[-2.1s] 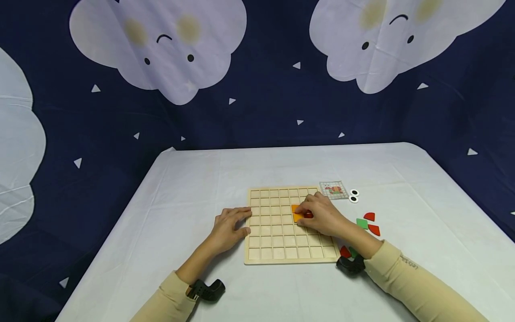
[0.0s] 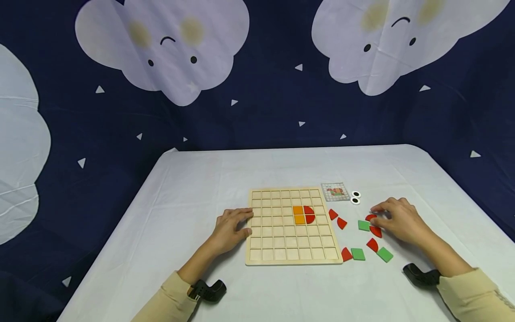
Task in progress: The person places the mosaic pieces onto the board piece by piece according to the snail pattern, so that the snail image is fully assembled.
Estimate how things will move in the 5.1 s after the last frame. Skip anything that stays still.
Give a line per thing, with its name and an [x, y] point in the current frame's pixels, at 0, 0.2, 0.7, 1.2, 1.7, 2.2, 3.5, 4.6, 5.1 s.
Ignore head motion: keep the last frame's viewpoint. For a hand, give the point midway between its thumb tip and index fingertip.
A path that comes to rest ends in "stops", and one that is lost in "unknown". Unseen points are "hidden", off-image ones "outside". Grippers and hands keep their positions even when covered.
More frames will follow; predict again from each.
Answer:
red quarter-circle tile: [370, 217] [371, 217] [371, 218] [369, 214] [346, 205] [320, 203] [288, 210] stops
right hand: [373, 217] [376, 218] [377, 219] [374, 216] [351, 207] [325, 204] [290, 210] [307, 204] [336, 210]

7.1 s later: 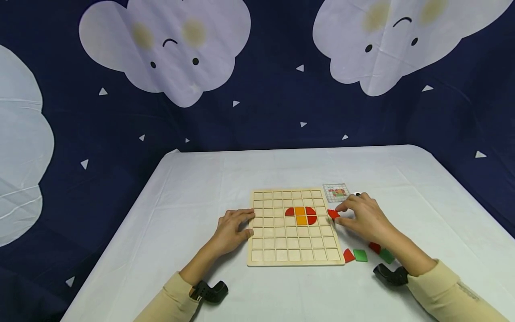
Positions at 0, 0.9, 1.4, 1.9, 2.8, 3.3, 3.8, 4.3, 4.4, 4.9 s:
red quarter-circle tile: [333, 215] [298, 214] [290, 218] stops
right hand: [339, 217] [301, 216] [294, 222] [293, 223] [323, 207] [353, 216] [364, 224] stops

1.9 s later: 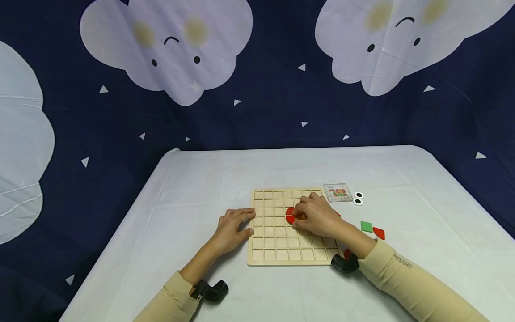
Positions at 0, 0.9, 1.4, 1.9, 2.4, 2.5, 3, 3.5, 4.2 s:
green square tile: [366, 226] [366, 226] [366, 226] [366, 226] [367, 226] [367, 226] [367, 227] [346, 216] [311, 223]
right hand: [294, 222] [324, 207] [354, 216] [365, 224] [367, 228] [366, 229] [366, 228] [347, 219] [310, 225]

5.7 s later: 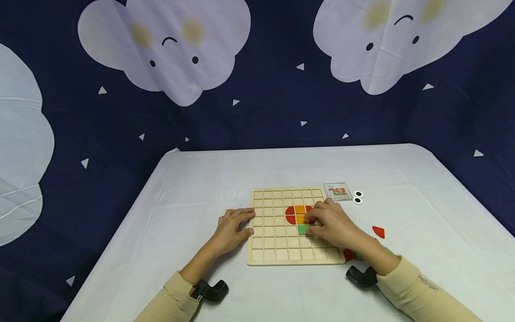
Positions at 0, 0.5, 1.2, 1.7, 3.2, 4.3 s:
right hand: [307, 228] [334, 224] [345, 224] [341, 215] [338, 218] [340, 225]

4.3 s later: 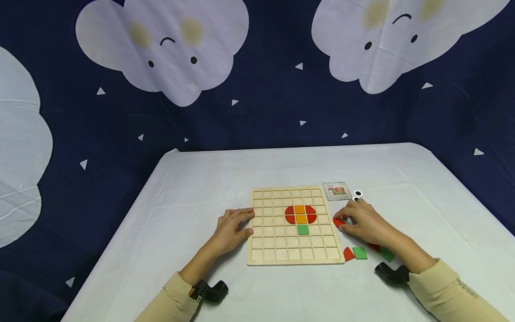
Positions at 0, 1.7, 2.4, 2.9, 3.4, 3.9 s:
red quarter-circle tile: [338, 223] [314, 229] stops
right hand: [340, 225] [314, 230] [336, 231] [353, 248] [358, 255] [360, 253]

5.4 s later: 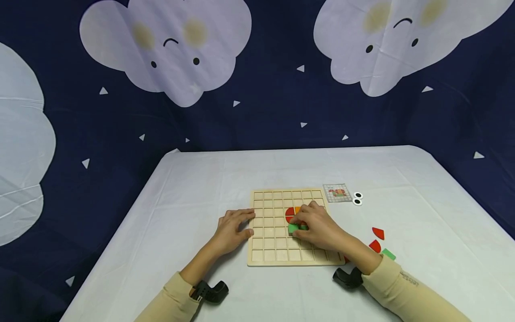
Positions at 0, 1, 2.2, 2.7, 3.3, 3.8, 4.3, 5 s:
red quarter-circle tile: [379, 233] [379, 233] [379, 233] [379, 233] [379, 232] [359, 226] [319, 223] [284, 230]
right hand: [292, 230] [291, 232] [368, 229] [382, 236] [383, 236] [363, 228] [323, 225] [287, 232]

